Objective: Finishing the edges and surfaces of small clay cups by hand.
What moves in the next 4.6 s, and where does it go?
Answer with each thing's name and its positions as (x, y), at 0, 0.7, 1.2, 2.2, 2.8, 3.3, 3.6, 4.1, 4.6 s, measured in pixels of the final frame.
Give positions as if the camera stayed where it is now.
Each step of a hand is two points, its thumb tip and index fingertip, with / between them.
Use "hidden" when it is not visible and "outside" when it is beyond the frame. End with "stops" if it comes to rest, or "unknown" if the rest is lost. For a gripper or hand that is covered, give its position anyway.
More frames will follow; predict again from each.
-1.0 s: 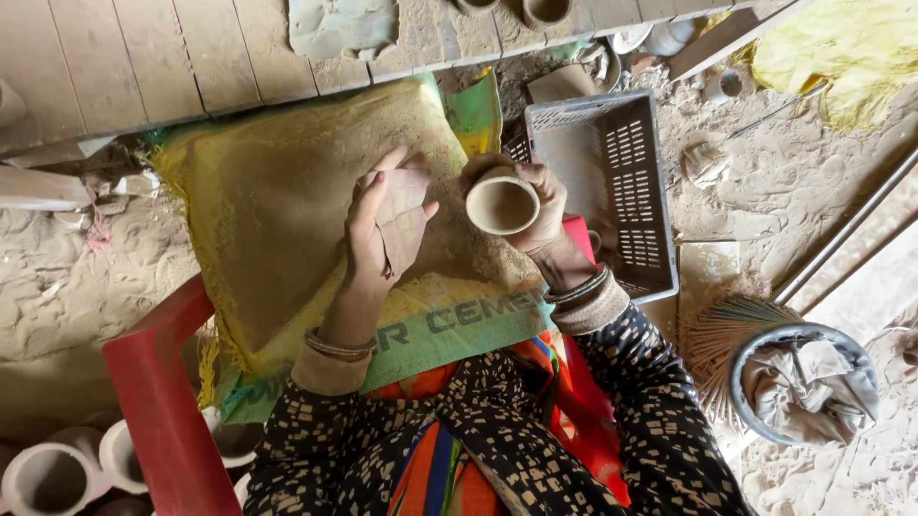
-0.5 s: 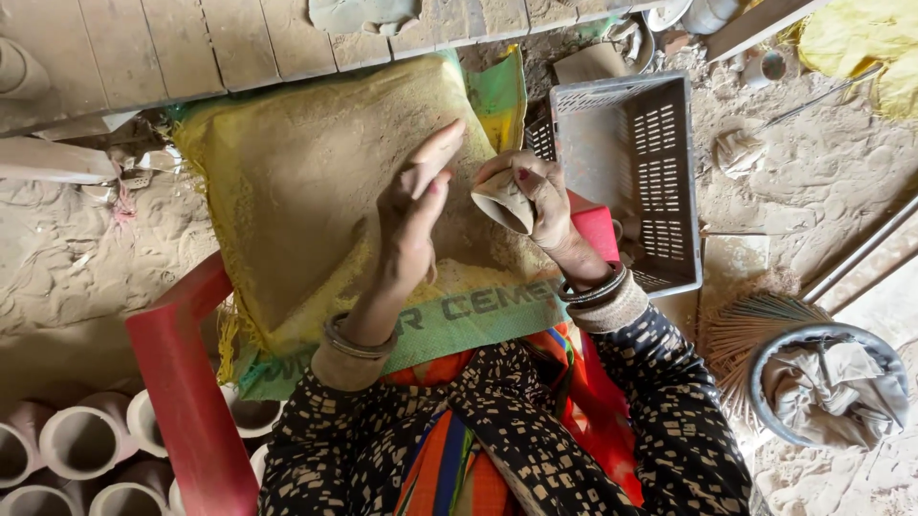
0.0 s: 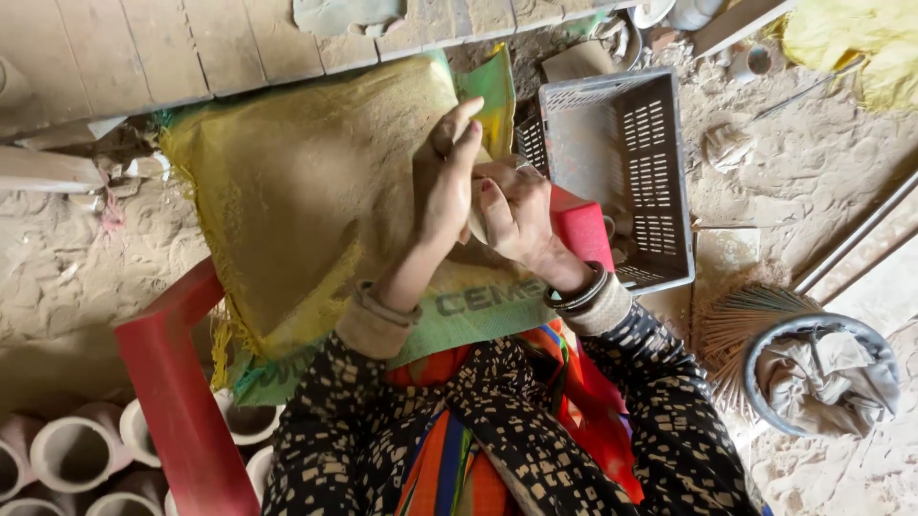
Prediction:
small clay cup: (488, 205) (514, 206) (485, 170) hidden hidden (428, 238) (445, 228) (473, 213) (517, 197)
dusty brown sandpaper piece: (419, 209) (409, 192) (435, 209) hidden hidden (403, 236) (405, 230) (410, 219) (412, 206)
left hand: (477, 128)/(481, 98) (384, 121)/(402, 99) (412, 148)/(426, 132) (463, 191)/(464, 155) (428, 160)/(439, 134) (416, 158)/(432, 142) (475, 187)/(486, 156) (378, 150)/(400, 141) (390, 169)/(404, 130)
right hand: (486, 186)/(485, 167) (523, 156)/(480, 185) (498, 145)/(475, 148) (465, 198)/(461, 185) (444, 203)/(432, 188) (425, 237)/(424, 204) (434, 215)/(425, 211) (484, 192)/(459, 197) (544, 151)/(490, 199)

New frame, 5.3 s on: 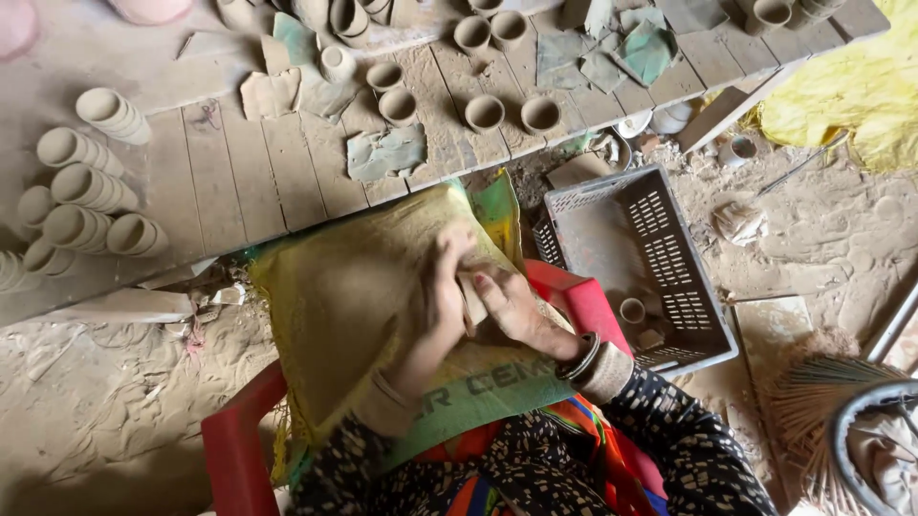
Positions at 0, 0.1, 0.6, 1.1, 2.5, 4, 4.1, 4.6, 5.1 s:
small clay cup: (478, 300) (473, 288) (489, 275) (488, 266) (454, 323) stops
dusty brown sandpaper piece: (465, 304) (438, 250) (314, 5) hidden (445, 342) stops
left hand: (453, 239)/(455, 214) (430, 166)/(431, 152) outside (404, 58)/(416, 86) (434, 280)/(446, 266) stops
right hand: (475, 278)/(463, 280) (482, 263)/(467, 273) (508, 245)/(491, 281) (509, 240)/(493, 274) (446, 303)/(453, 295) (441, 311)/(455, 303) stops

